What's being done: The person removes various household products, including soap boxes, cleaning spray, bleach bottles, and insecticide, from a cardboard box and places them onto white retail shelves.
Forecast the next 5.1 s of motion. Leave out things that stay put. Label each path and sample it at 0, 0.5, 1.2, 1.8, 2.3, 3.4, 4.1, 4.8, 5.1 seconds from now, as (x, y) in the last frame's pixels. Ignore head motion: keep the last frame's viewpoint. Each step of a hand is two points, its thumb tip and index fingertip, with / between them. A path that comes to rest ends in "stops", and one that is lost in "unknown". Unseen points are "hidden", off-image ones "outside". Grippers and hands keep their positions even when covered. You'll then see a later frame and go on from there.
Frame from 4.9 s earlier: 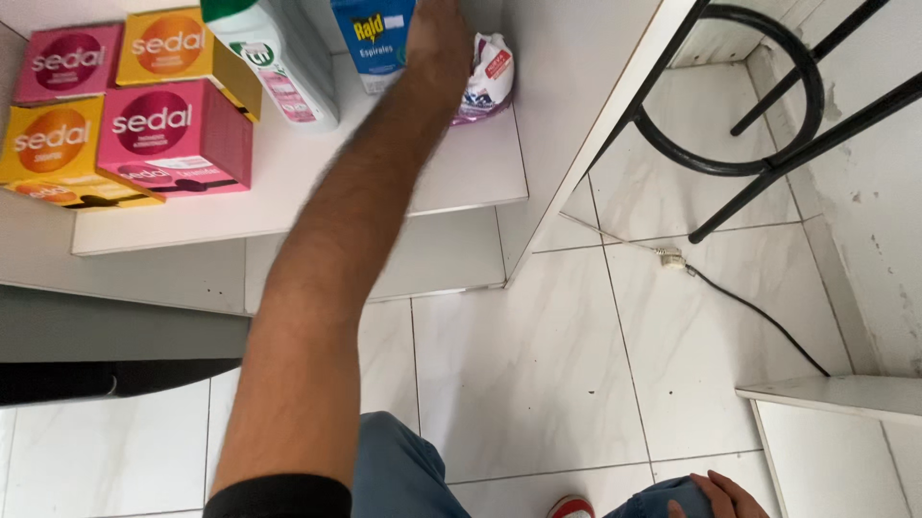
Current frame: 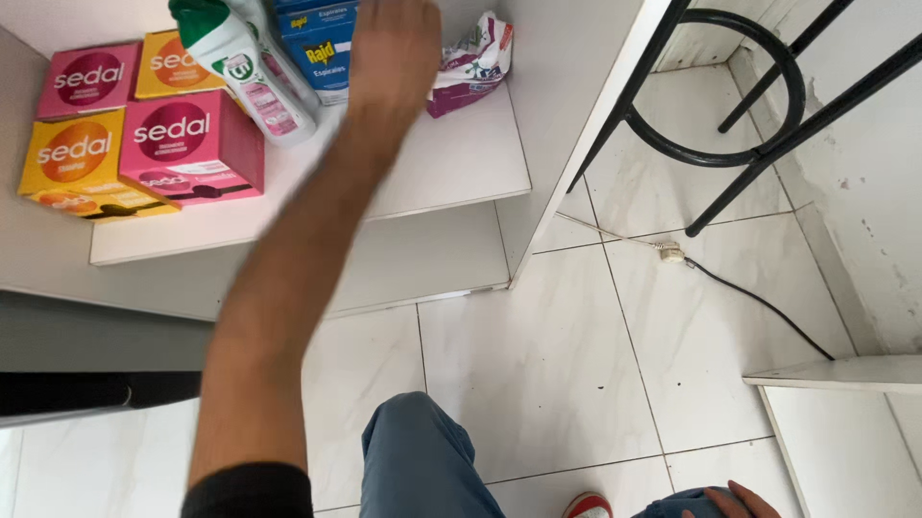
blue Raid box: (326, 60) (326, 60) (351, 58) (360, 58) (357, 66) (328, 93) stops
purple and white bag: (470, 66) (449, 52) stops
left hand: (412, 56)/(420, 27) (441, 100)/(427, 77) (359, 81)/(346, 20) (348, 63)/outside (331, 57)/outside (475, 319)/(434, 258) unknown

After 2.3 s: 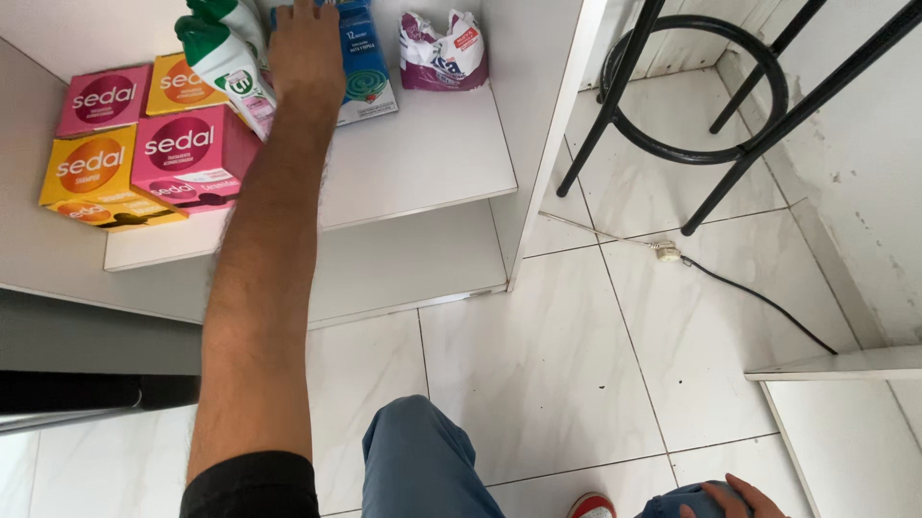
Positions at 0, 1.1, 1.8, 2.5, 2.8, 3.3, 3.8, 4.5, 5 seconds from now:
left hand: (330, 65)/(327, 10) (454, 272)/(419, 225) unknown
right hand: (683, 509)/(704, 483) outside outside unknown

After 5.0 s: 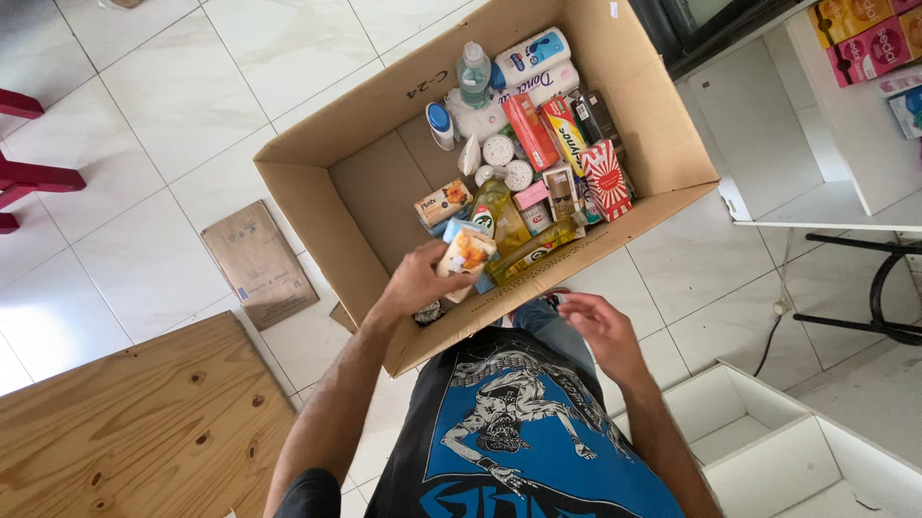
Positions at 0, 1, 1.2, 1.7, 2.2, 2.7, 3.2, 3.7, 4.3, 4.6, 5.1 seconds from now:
orange Plusbelle soap bar: (465, 253) (625, 333) (613, 329) (620, 322) (822, 416) outside outside (914, 304) (809, 253) (790, 245) (811, 245)
pale blue Plusbelle soap bar: (461, 230) (602, 313) (586, 310) (590, 295) (783, 380) (892, 422) (921, 346) (886, 285) (793, 241) (775, 233) (795, 234)
orange Plusbelle soap bar: (442, 203) (450, 203) (448, 207) (443, 219) (654, 286) (828, 355) (893, 272) (910, 215) (908, 186) (900, 191) (896, 197)
blue Plusbelle soap bar: (441, 226) hidden hidden (463, 224) (670, 303) (843, 366) (872, 312) (840, 265) (774, 229) (764, 219) (787, 220)
left hand: (475, 284)/(458, 269) (443, 230)/(431, 202) (443, 233)/(426, 209) (471, 258)/(444, 238) (653, 346)/(652, 283) (823, 397)/(813, 342) (912, 313)/(865, 276) (921, 236)/(886, 217) (901, 199)/(895, 181) (892, 204)/(893, 178) (893, 206)/(897, 181)
right hand: (573, 317)/(567, 294) (602, 329)/(599, 312) (593, 327)/(589, 309) (577, 311)/(569, 291) (735, 376)/(714, 332) (844, 438)/(800, 371) (873, 367)/(855, 332) (854, 308)/(842, 284) (778, 259)/(778, 244) (764, 249)/(767, 234) (787, 249)/(787, 233)

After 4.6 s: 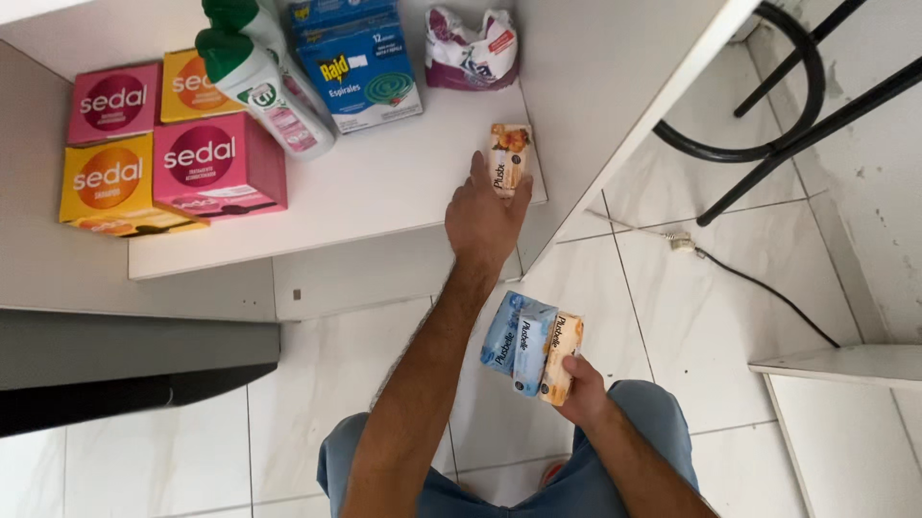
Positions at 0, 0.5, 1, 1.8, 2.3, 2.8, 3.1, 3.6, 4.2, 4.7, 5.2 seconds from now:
orange Plusbelle soap bar: (562, 358) (567, 352) (579, 353) (576, 327) (570, 331) (558, 343) (548, 343) (556, 345) (538, 334) (493, 148) (494, 151)
pale blue Plusbelle soap bar: (532, 351) (538, 343) (553, 344) (549, 314) (545, 311) (520, 278) (483, 127) (494, 114) stops
orange Plusbelle soap bar: (507, 158) (519, 164) (523, 181) stops
blue Plusbelle soap bar: (504, 334) (510, 324) (526, 316) (473, 170) (468, 176) stops
left hand: (529, 181)/(481, 159) (534, 179)/(489, 151) (531, 336)/(526, 310) (479, 180)/(452, 165) (541, 327)/(522, 275) (510, 303)/(500, 254) (474, 141)/(453, 115) (457, 118)/(460, 102) (542, 349)/(535, 329) (507, 155)/(478, 144) (510, 196)/(471, 145)
right hand: (561, 359)/(536, 330) (570, 354)/(538, 323) (584, 357)/(553, 318) (580, 328)/(559, 291) (570, 331)/(553, 298) (565, 346)/(550, 311) (555, 342)/(538, 321) (566, 344)/(548, 315) (572, 331)/(531, 307) (569, 334)/(532, 312) (558, 338)/(518, 323)

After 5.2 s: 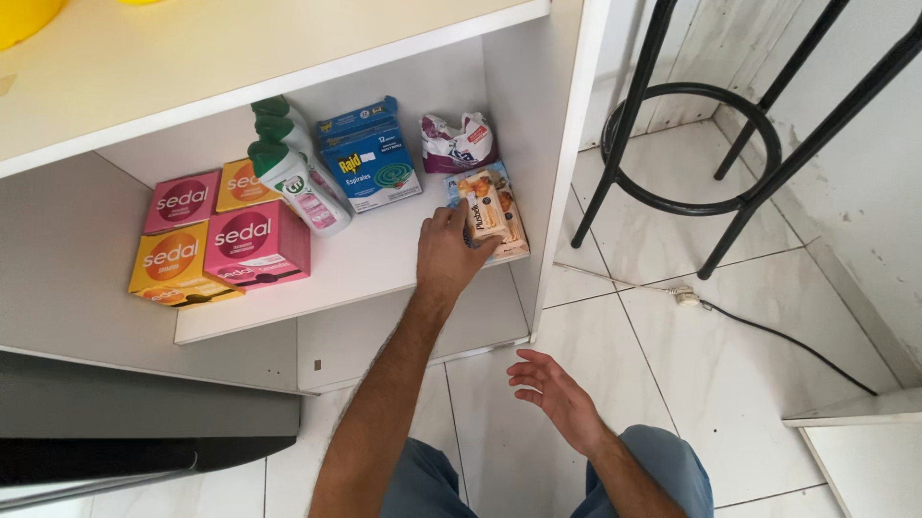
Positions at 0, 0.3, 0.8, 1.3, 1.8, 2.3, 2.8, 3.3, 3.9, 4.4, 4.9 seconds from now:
left hand: (499, 240)/(464, 201) (512, 278)/(475, 239) (490, 411)/(467, 384) unknown
right hand: (554, 364)/(517, 355) (515, 384)/(497, 378) (500, 491)/(502, 501) unknown

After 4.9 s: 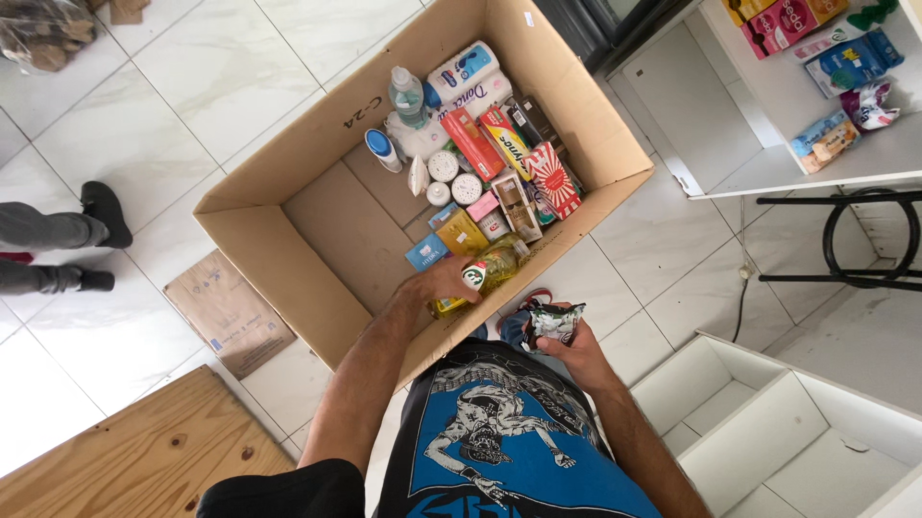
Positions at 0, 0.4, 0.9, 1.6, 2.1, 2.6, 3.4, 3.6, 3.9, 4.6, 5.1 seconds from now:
black and white Lux soap bar: (553, 325) (558, 324) (655, 341) (886, 362) (918, 279) (878, 202) (826, 116) (818, 115) (819, 112) (835, 112) (835, 112)
yellow Cif dish soap bottle: (483, 273) (444, 298) (542, 309) (798, 324) (834, 253) (819, 176) (725, 164) (728, 157) (736, 151) (794, 110) (805, 69)
yellow Cif dish soap bottle: (503, 253) (471, 271) (594, 266) (883, 311) (897, 223) (860, 143) (747, 143) (749, 136) (758, 131) (790, 139) (792, 131)
left hand: (481, 304)/(473, 266) (453, 331)/(439, 285) (547, 351)/(553, 294) (807, 365)/(806, 316) (845, 285)/(838, 257) (827, 198)/(823, 176) (723, 178)/(733, 159) (726, 171)/(738, 153) (735, 164)/(747, 148) (788, 131)/(806, 99) (802, 87)/(810, 61)
right hand: (536, 341)/(539, 307) (543, 335)/(548, 303) (610, 355)/(600, 307) (823, 365)/(794, 322) (863, 282)/(830, 255) (848, 210)/(830, 202) (782, 123)/(807, 115) (783, 120)/(810, 113) (790, 115)/(812, 113) (759, 147)/(784, 138) (764, 136)/(786, 131)

